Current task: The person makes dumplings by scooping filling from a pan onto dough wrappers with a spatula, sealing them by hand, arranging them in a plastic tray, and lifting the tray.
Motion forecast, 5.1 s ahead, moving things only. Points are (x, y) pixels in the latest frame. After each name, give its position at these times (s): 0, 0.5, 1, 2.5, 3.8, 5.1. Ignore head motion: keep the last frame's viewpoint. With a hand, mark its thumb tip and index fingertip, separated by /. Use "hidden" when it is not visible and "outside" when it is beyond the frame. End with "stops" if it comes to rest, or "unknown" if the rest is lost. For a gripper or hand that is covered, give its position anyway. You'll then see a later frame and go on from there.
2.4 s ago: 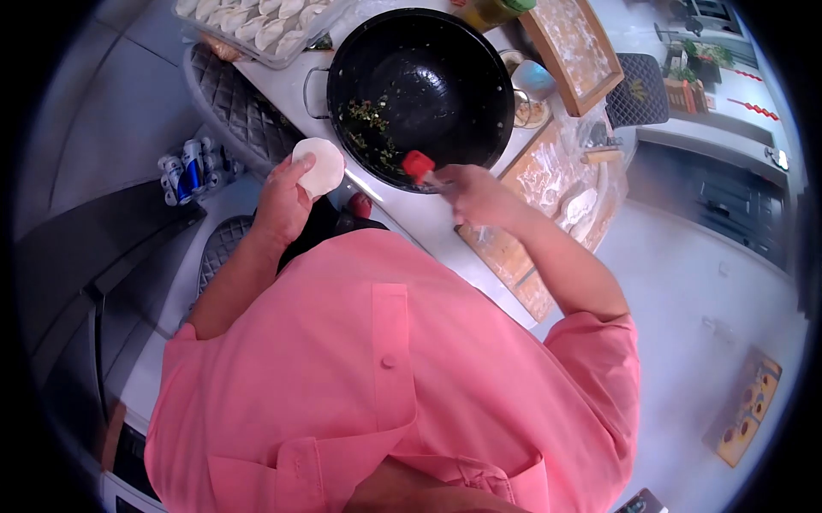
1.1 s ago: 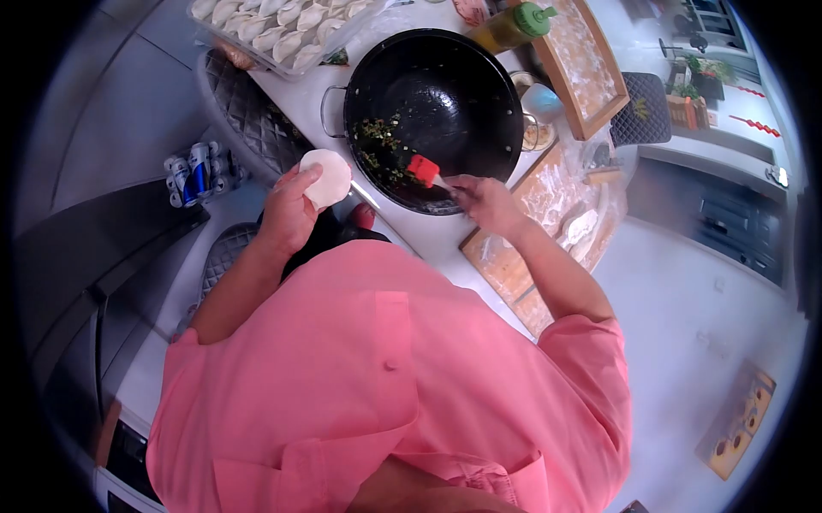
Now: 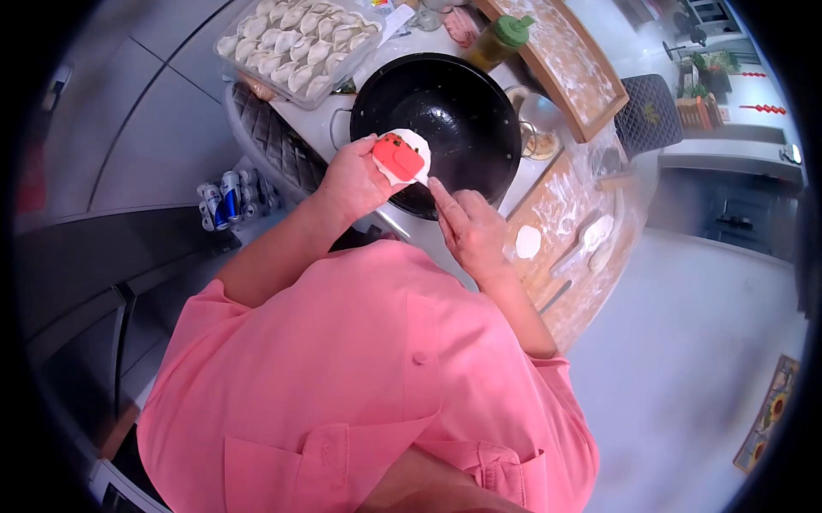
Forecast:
red spatula with white handle: (407, 165) (447, 167) (480, 131) (474, 79) (455, 93) (417, 95)
round white dumpling wrapper: (403, 155) (365, 134) (346, 155) (310, 173) (305, 176) hidden
left hand: (377, 137)/(407, 137) (341, 119)/(369, 111) (318, 135)/(353, 131) (278, 157)/(312, 150) (273, 161)/(308, 153) unknown
right hand: (448, 211)/(439, 182) (476, 206)/(471, 184) (497, 152)/(491, 142) (495, 87)/(490, 84) (476, 96)/(472, 99) (443, 104)/(438, 101)

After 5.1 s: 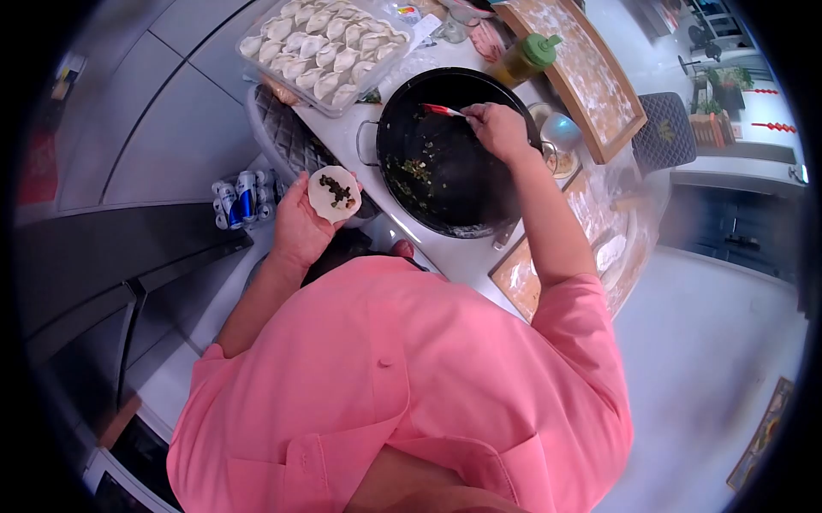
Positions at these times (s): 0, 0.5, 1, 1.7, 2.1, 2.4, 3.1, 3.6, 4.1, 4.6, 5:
red spatula with white handle: (444, 110) (457, 135) (471, 153) (422, 165) (412, 154) (421, 147) (478, 146) (478, 156) (478, 152) (473, 154) (495, 160)
round white dumpling wrapper: hidden (340, 191) (341, 189) (344, 188) (352, 183) (366, 174) (443, 149) (444, 140) (439, 152) (437, 140) (423, 143)
right hand: (470, 122)/(465, 118) (484, 140)/(478, 137) (495, 153)/(488, 149) (449, 169)/(439, 166) (437, 159)/(427, 156) (444, 154)/(435, 151) (516, 174)/(507, 155) (519, 195)/(510, 172) (525, 191)/(514, 166) (521, 188)/(507, 165) (523, 196)/(518, 174)

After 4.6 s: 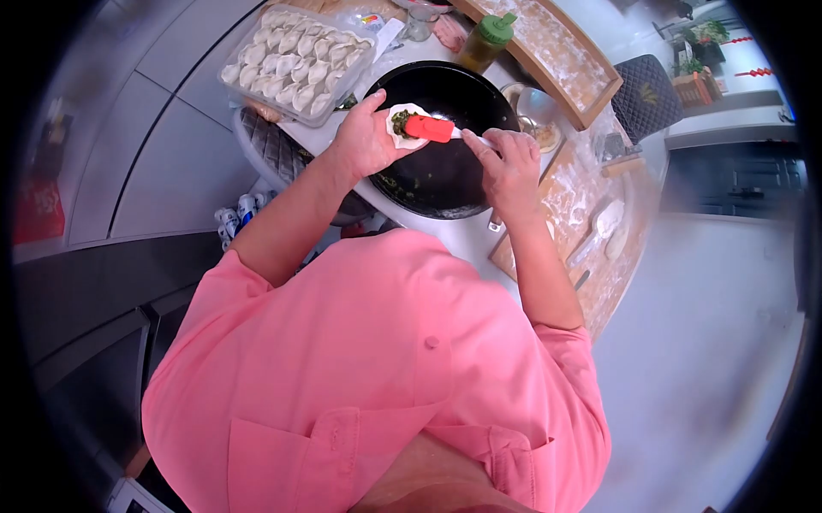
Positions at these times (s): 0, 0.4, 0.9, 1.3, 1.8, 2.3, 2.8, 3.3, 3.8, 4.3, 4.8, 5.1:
red spatula with white handle: (438, 130) (464, 135) (445, 142) (521, 163) (543, 193) (486, 158) (511, 130) (466, 125) (437, 131) (430, 127) (390, 105) (373, 102)
round white dumpling wrapper: (406, 126) (396, 132) (406, 144) (407, 141) (448, 176) (463, 185) (447, 181) (452, 183) (434, 172) (418, 188) (389, 183) (370, 174)
left hand: (382, 93)/(421, 107) (372, 100)/(406, 113) (382, 111)/(417, 122) (383, 111)/(419, 118) (431, 142)/(463, 154) (449, 156)/(478, 163) (453, 177)/(462, 175) (442, 180)/(453, 160) (434, 165)/(456, 156) (421, 159)/(443, 154) (393, 157)/(422, 144) (370, 151)/(388, 143)
right hand: (492, 155)/(471, 133) (499, 164)/(488, 143) (478, 173)/(471, 157) (517, 201)/(526, 184) (520, 230)/(520, 210) (462, 209)/(466, 201) (462, 182)/(471, 176) (437, 194)/(445, 170) (452, 158)/(421, 175) (433, 159)/(406, 181) (395, 155)/(381, 175) (374, 150)/(372, 165)

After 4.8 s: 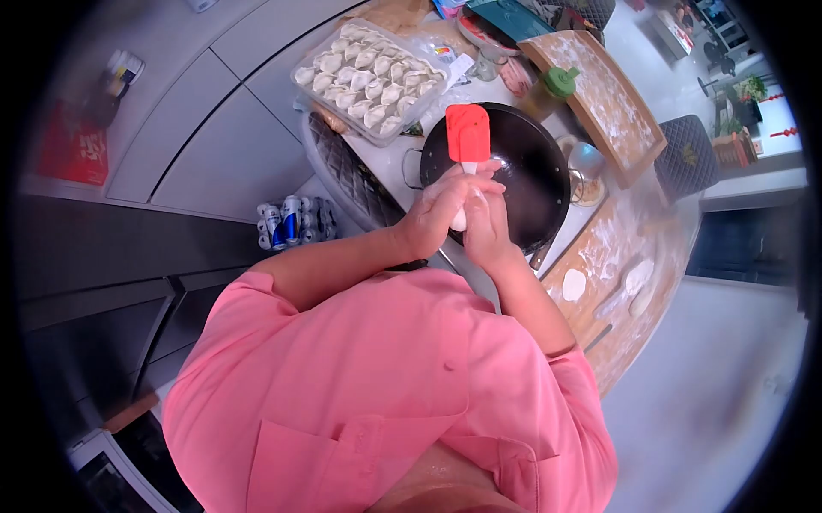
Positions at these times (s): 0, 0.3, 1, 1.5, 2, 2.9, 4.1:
red spatula with white handle: (469, 144) (453, 137) (477, 107) (491, 111) (493, 113) (607, 213) (639, 267)
round white dumpling wrapper: (459, 215) (441, 204) (344, 86) (337, 56) (341, 59) hidden hidden
round white dumpling wrapper: (574, 285) (574, 285) (574, 285) (574, 285) (574, 285) hidden (581, 265)
left hand: (469, 193)/(494, 186) (445, 183)/(462, 178) (356, 82)/(355, 80) (345, 51)/(344, 53) (340, 56)/(342, 52) (328, 63)/(325, 58) (531, 233)/(540, 254)
right hand: (468, 191)/(448, 207) (449, 182)/(441, 196) (462, 132)/(451, 159) (478, 129)/(461, 155) (480, 131)/(463, 157) (570, 225)/(565, 229) (595, 272)/(597, 276)

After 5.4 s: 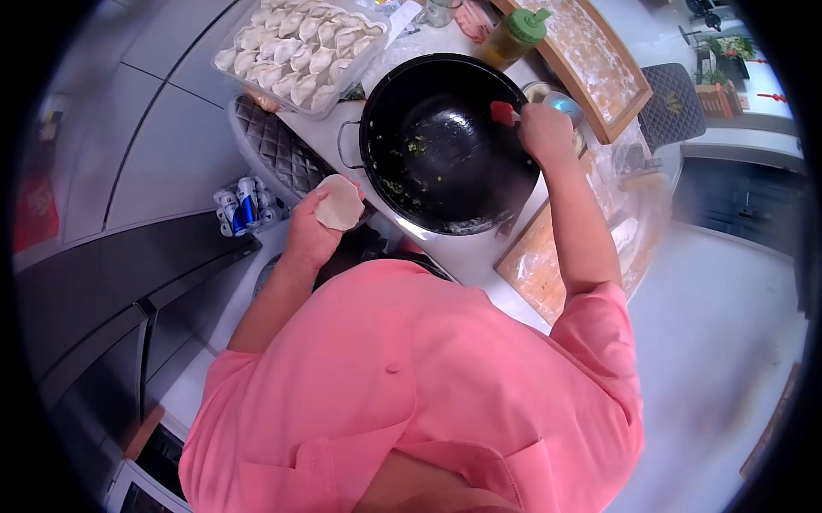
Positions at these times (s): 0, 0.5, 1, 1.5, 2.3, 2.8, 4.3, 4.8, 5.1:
red spatula with white handle: (507, 114) (442, 130) (424, 149) (420, 168) (395, 178) (366, 193) (441, 192) (452, 177) (473, 168)
round white dumpling wrapper: (339, 203) (338, 205) (344, 209) (365, 211) (364, 208) (348, 219) (411, 220) (406, 204) (368, 202)
left hand: (325, 189)/(343, 178) (324, 193)/(343, 183) (338, 199)/(351, 189) (356, 197)/(363, 189) (355, 192)/(369, 183) (344, 198)/(360, 191) (409, 187)/(428, 174) (399, 174)/(418, 172) (347, 171)/(374, 171)
right hand: (528, 120)/(528, 123) (472, 124)/(468, 124) (453, 138)/(448, 140) (447, 153)/(440, 156) (424, 157)/(415, 162) (416, 175)/(396, 172) (484, 216)/(475, 201) (491, 204)/(483, 189) (505, 166)/(501, 162)

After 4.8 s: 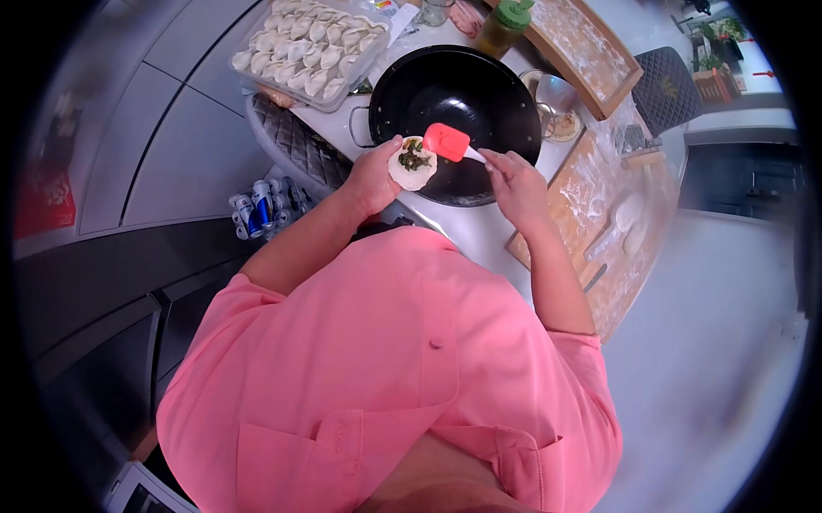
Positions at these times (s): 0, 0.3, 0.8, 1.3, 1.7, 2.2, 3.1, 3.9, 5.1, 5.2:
red spatula with white handle: (455, 146) (476, 144) (450, 150) (438, 164) (419, 162) (383, 175) (434, 150) (452, 117) (390, 146) (380, 143)
round white dumpling wrapper: (412, 163) (377, 167) (352, 196) (382, 199) (386, 195) (370, 199) (392, 166) (349, 177) (367, 180) (363, 180)
left hand: (406, 144)/(423, 143) (358, 146)/(383, 146) (330, 178)/(354, 176) (373, 181)/(390, 182) (367, 175)/(389, 174) (352, 179)/(378, 178) (402, 158)/(406, 138) (330, 156)/(352, 154) (352, 158)/(374, 159) (348, 158)/(371, 160)
right hand: (493, 168)/(484, 156) (505, 140)/(501, 138) (472, 134)/(471, 136) (462, 146)/(452, 147) (443, 144)/(432, 146) (424, 156)/(408, 154) (494, 153)/(473, 141) (480, 111)/(477, 112) (426, 127)/(416, 125) (421, 124)/(408, 120)

